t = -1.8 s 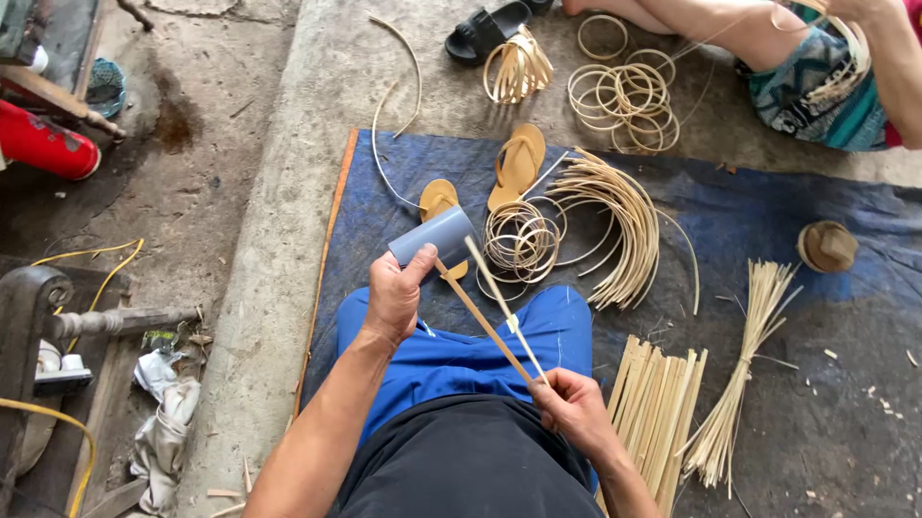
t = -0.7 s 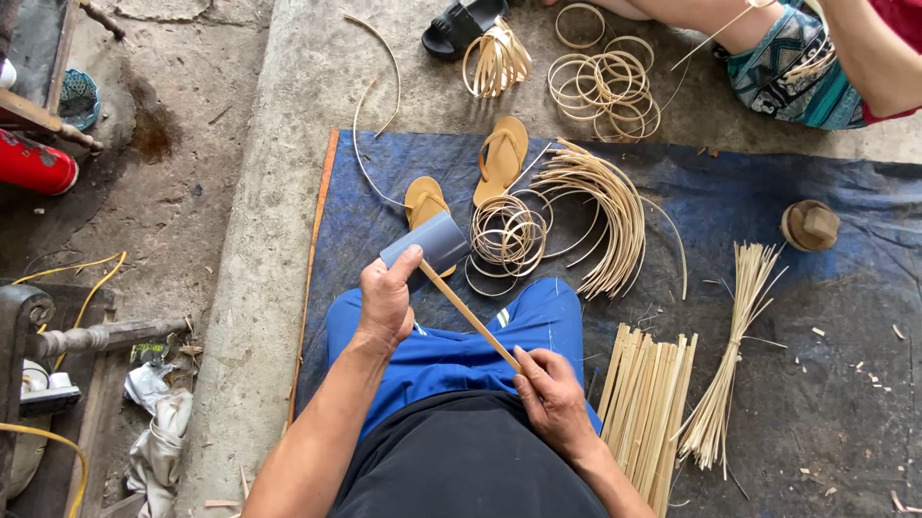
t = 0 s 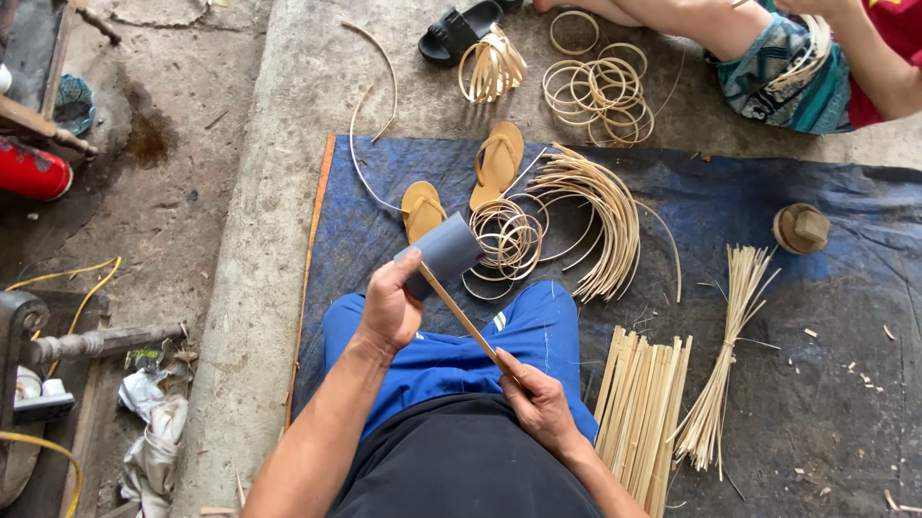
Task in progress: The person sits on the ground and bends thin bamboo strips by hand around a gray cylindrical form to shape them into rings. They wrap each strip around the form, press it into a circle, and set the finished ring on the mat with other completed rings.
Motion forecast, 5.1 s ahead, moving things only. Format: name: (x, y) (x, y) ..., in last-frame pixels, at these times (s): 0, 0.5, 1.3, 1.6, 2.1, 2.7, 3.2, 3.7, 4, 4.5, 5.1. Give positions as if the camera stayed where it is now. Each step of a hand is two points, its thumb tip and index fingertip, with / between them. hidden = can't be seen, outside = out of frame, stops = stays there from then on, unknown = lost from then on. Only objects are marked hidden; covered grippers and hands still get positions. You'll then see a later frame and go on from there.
gray cylindrical pipe form: (439, 256) (541, 366) (539, 396) (517, 336) (526, 335) (512, 332) (480, 357) (470, 363) (471, 363) (462, 360) (424, 246)
pair of thin bamboo strips: (490, 351) (610, 282) (560, 405) (523, 318) (532, 323) (510, 290) (557, 211) hidden hidden hidden hidden
pair of thin bamboo strips: hidden hidden hidden hidden hidden hidden hidden hidden hidden (635, 431) (503, 334)
left hand: (412, 252)/(431, 244) (534, 361)/(537, 356) (535, 445)/(521, 424) (493, 368)/(508, 353) (506, 364)/(527, 348) (497, 373)/(499, 365) (494, 391)/(473, 377) (480, 382)/(466, 370) (484, 381)/(469, 370) (470, 368)/(463, 358) (419, 248)/(429, 244)
right hand: (503, 381)/(498, 349) (577, 324)/(580, 317) (543, 358)/(552, 355) (544, 318)/(547, 328) (570, 310)/(523, 308) (553, 314)/(515, 322) (576, 283)/(573, 296) (630, 396)/(645, 398) (619, 428)/(625, 428) (623, 428)/(627, 433) (505, 339)/(502, 335)

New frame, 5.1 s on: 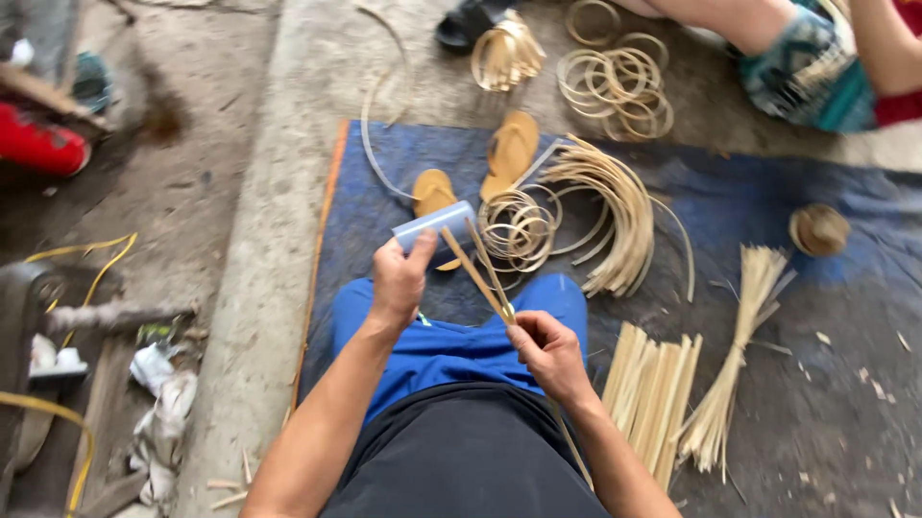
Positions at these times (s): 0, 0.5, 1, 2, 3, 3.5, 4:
gray cylindrical pipe form: (435, 230) (424, 237) (437, 245) (457, 241) (558, 393) (524, 325) (537, 303)
pair of thin bamboo strips: (511, 324) (498, 335) (486, 324) (475, 325) (556, 383) (527, 310) (543, 292)
left hand: (430, 232)/(440, 228) (420, 237)/(423, 231) (429, 246)/(434, 239) (423, 234)/(447, 228) (531, 390)/(539, 381) (494, 360)/(518, 344) (547, 344)/(543, 331)
right hand: (513, 329)/(510, 325) (513, 341)/(512, 322) (493, 340)/(494, 323) (496, 354)/(489, 321) (561, 353)/(557, 341) (558, 322)/(552, 331) (568, 293)/(521, 290)

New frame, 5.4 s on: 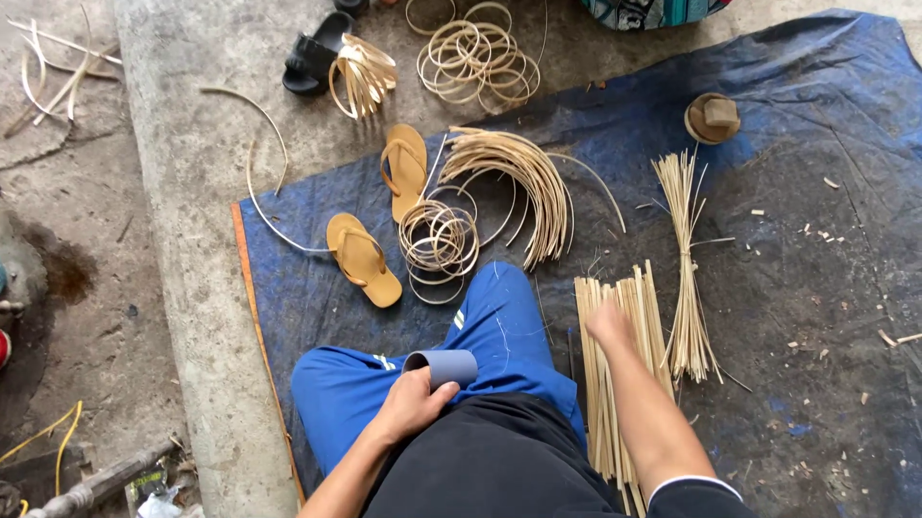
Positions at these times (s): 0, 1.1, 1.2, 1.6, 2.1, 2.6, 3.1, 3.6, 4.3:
gray cylindrical pipe form: (442, 368) (415, 354) (406, 345) (352, 283) (337, 293) (340, 297) (348, 299) (366, 310) (480, 376)
pair of thin bamboo strips: hidden (631, 364) (633, 344) (461, 334) (446, 347) (439, 350) (428, 348) (421, 351) (508, 294)
left hand: (454, 386)/(452, 375) (417, 360)/(422, 352) (406, 351)/(411, 344) (344, 287)/(358, 283) (338, 298)/(342, 285) (337, 300)/(342, 289) (341, 304)/(348, 293) (341, 315)/(355, 303) (464, 377)/(468, 368)
right hand: (596, 316)/(601, 317) (623, 366)/(627, 377) (630, 348)/(629, 352) (471, 350)/(474, 352) (460, 353)/(460, 337) (450, 362)/(445, 348) (432, 363)/(418, 343) (440, 373)/(426, 347) (497, 337)/(490, 317)

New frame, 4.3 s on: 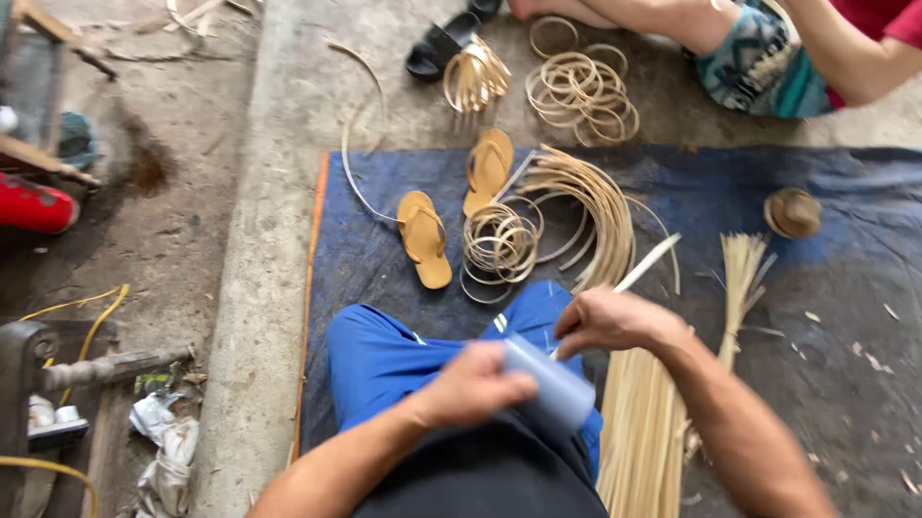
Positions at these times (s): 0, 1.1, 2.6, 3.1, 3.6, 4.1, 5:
gray cylindrical pipe form: (545, 386) (537, 355) (486, 377) (479, 380) (474, 382) (440, 324) (421, 309)
pair of thin bamboo strips: (591, 319) (561, 345) (527, 221) hidden hidden hidden hidden
left hand: (531, 381)/(533, 374) (527, 389)/(519, 384) (496, 393)/(485, 379) (483, 392)/(483, 381) (476, 388)/(479, 384) (437, 327)/(442, 324) (416, 309)/(422, 305)
right hand: (562, 357)/(558, 337) (556, 317)/(577, 334) (568, 286)/(568, 297) (626, 398)/(629, 397) (605, 448)/(616, 450) (611, 430)/(617, 435) (620, 448)/(629, 455)

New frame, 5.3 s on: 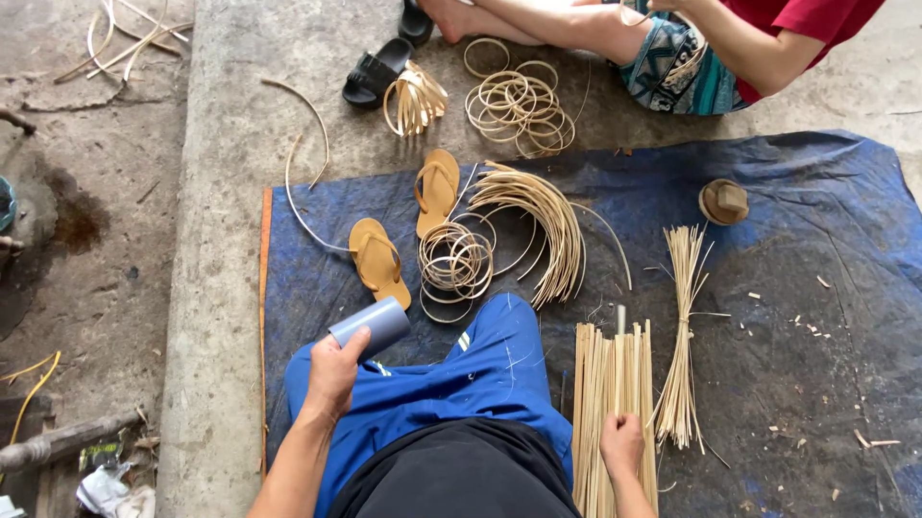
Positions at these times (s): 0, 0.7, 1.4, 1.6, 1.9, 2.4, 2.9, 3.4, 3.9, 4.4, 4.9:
gray cylindrical pipe form: (370, 329) (347, 331) (357, 276) (358, 278) (351, 276) (364, 276) (366, 281) (364, 283) (376, 287) (377, 287) (489, 399)
pair of thin bamboo strips: (621, 403) (601, 398) (463, 372) (466, 375) (472, 374) (469, 372) (469, 373) (459, 367) (452, 372) (450, 375) (534, 317)
left hand: (366, 330)/(372, 322) (339, 332)/(345, 324) (354, 281)/(360, 269) (358, 283)/(362, 270) (350, 278)/(351, 269) (357, 277)/(363, 269) (360, 282)/(361, 272) (352, 281)/(359, 277) (343, 288)/(361, 278) (344, 286)/(364, 279) (468, 394)/(477, 393)
right hand: (611, 416)/(618, 421) (594, 414)/(603, 414) (466, 384)/(469, 385) (467, 380)/(469, 369) (503, 383)/(495, 368) (489, 400)/(486, 377) (492, 393)/(486, 377) (475, 395)/(470, 364) (470, 399)/(463, 367) (467, 399)/(459, 370) (528, 334)/(527, 326)

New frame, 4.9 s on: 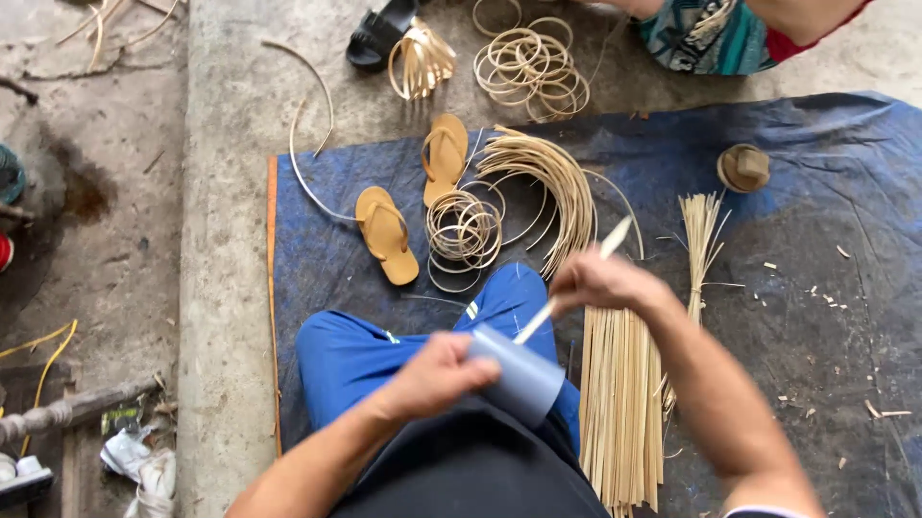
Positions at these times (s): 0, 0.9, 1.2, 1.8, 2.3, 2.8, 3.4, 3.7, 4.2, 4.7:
gray cylindrical pipe form: (514, 374) (515, 384) (503, 365) (520, 338) (503, 340) (495, 351) (472, 363) (470, 361) (464, 364) (443, 354)
pair of thin bamboo strips: (562, 294) (538, 392) (511, 350) (523, 321) (496, 304) (480, 275) hidden hidden hidden hidden
left hand: (494, 368)/(503, 368) (519, 434)/(499, 421) (484, 405)/(490, 391) (512, 387)/(524, 365) (501, 379)/(502, 368) (497, 385)/(489, 380) (488, 390)/(485, 375) (484, 383)/(483, 372) (477, 372)/(475, 368) (446, 355)/(451, 351)
right hand: (554, 312)/(553, 304) (507, 350)/(512, 344) (521, 333)/(535, 351) (555, 320)/(506, 323) (528, 310)/(488, 331) (525, 310)/(533, 308) (592, 257)/(603, 270) (613, 396)/(630, 396) (599, 419)/(613, 417) (619, 403)/(623, 408)

